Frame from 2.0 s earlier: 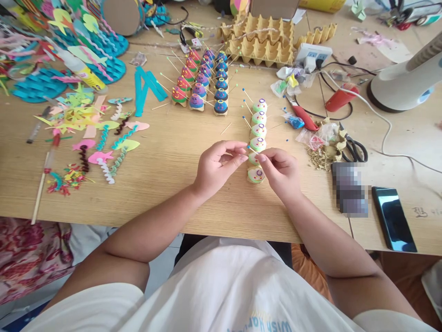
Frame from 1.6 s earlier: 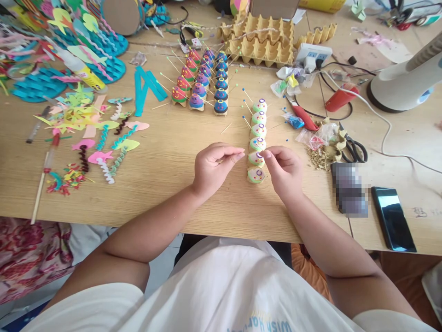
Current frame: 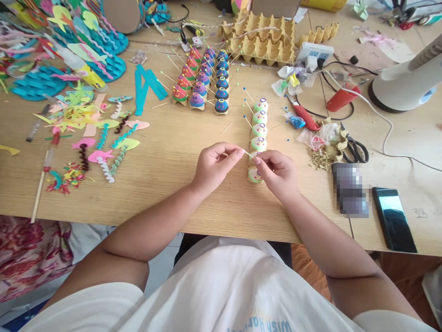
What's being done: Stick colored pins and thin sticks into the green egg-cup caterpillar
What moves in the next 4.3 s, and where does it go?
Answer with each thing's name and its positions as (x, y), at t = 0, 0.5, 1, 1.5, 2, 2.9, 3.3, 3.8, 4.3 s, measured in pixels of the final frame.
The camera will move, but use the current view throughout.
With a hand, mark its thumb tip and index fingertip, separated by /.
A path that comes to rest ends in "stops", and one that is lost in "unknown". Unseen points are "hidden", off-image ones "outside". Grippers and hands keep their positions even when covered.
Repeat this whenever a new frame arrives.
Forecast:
thin stick with blue tip: (249, 155) (248, 156) (248, 155) (248, 156) (232, 142) (238, 139) (244, 135) stops
left hand: (244, 151)/(242, 153) (245, 151)/(243, 153) (243, 148)/(241, 153) (252, 158)/(250, 156) (236, 139)/(229, 142) (240, 137)/(235, 139) (247, 134)/(243, 135) stops
right hand: (252, 159)/(253, 165) (250, 160)/(253, 166) (250, 160)/(253, 166) (251, 160)/(252, 165) (314, 131)/(298, 136) (267, 153)/(269, 140) (264, 152)/(265, 140) stops

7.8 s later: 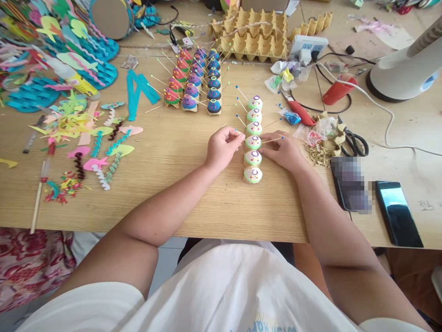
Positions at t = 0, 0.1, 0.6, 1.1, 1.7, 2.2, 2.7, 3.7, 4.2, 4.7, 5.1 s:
left hand: (243, 136)/(237, 138) (243, 136)/(238, 138) (243, 136)/(239, 139) (243, 136)/(240, 140) (243, 137)/(240, 140) (243, 137)/(240, 140) (243, 137)/(241, 140) (240, 141)/(239, 131) (223, 136)/(220, 128) (225, 135)/(231, 126) (233, 134)/(241, 125)
right hand: (257, 149)/(256, 138) (257, 149)/(256, 138) (257, 149)/(256, 138) (257, 149)/(256, 138) (257, 149)/(256, 138) (257, 150)/(256, 138) (257, 150)/(256, 138) (258, 150)/(256, 138) (270, 148)/(277, 150) (261, 166)/(277, 164) (250, 184)/(253, 164)

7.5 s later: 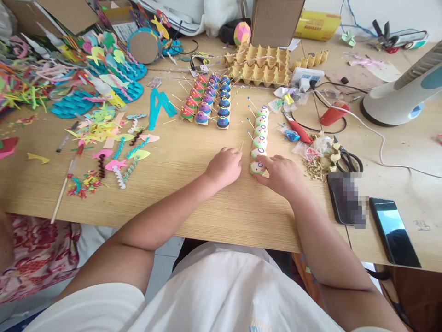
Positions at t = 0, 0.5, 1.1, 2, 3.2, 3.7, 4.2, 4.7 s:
thin wooden toothpick: hidden (233, 150) (233, 152) (254, 162) stops
left hand: (240, 161)/(240, 161) (226, 155)/(226, 158) (226, 155)/(226, 156) (251, 163)/(247, 169) (251, 163)/(247, 168) (254, 164)/(247, 169) stops
right hand: (257, 173)/(258, 161) (254, 170)/(258, 163) (258, 162)/(257, 164) (260, 156)/(259, 157) (260, 156)/(262, 160) (256, 161)/(256, 162) stops

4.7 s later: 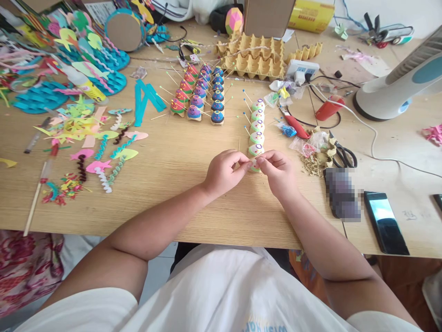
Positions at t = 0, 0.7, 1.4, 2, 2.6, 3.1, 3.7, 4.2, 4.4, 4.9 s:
left hand: (255, 162)/(246, 168) (257, 163)/(246, 168) (254, 164)/(247, 169) (256, 164)/(251, 167) (258, 163)/(253, 165) (260, 166)/(254, 167) (259, 164)/(252, 167) (254, 162)/(254, 159) (251, 161)/(254, 160) (249, 156)/(248, 159)
right hand: (257, 158)/(257, 161) (255, 159)/(255, 161) (256, 159)/(261, 164) (257, 158)/(259, 162) (256, 159)/(255, 159) (257, 160)/(256, 164) (257, 160)/(260, 167) (255, 163)/(257, 168) (254, 164)/(256, 170) (253, 162)/(260, 168)

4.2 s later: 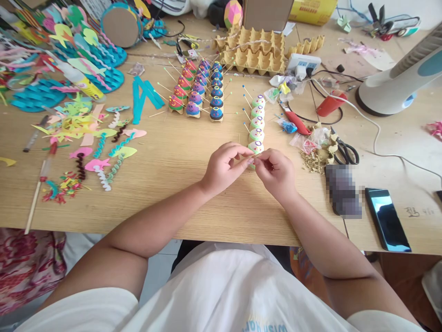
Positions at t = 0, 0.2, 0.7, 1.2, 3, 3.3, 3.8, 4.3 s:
thin wooden toothpick: (253, 157) (253, 156) (252, 156) (239, 149) hidden hidden hidden hidden
small bag of blue clay: (289, 126) (289, 126) (289, 126) (289, 126) (289, 126) (289, 126) (289, 126) (311, 121)
left hand: (254, 159)/(253, 156) (251, 158)/(253, 157) (249, 153)/(248, 156) (238, 142)/(235, 147) (232, 156)/(232, 156) (233, 154)/(234, 155) (233, 140)/(229, 152) (234, 140)/(231, 149)
right hand: (255, 160)/(256, 165) (254, 161)/(256, 167) (253, 159)/(259, 165) (279, 150)/(280, 154) unknown

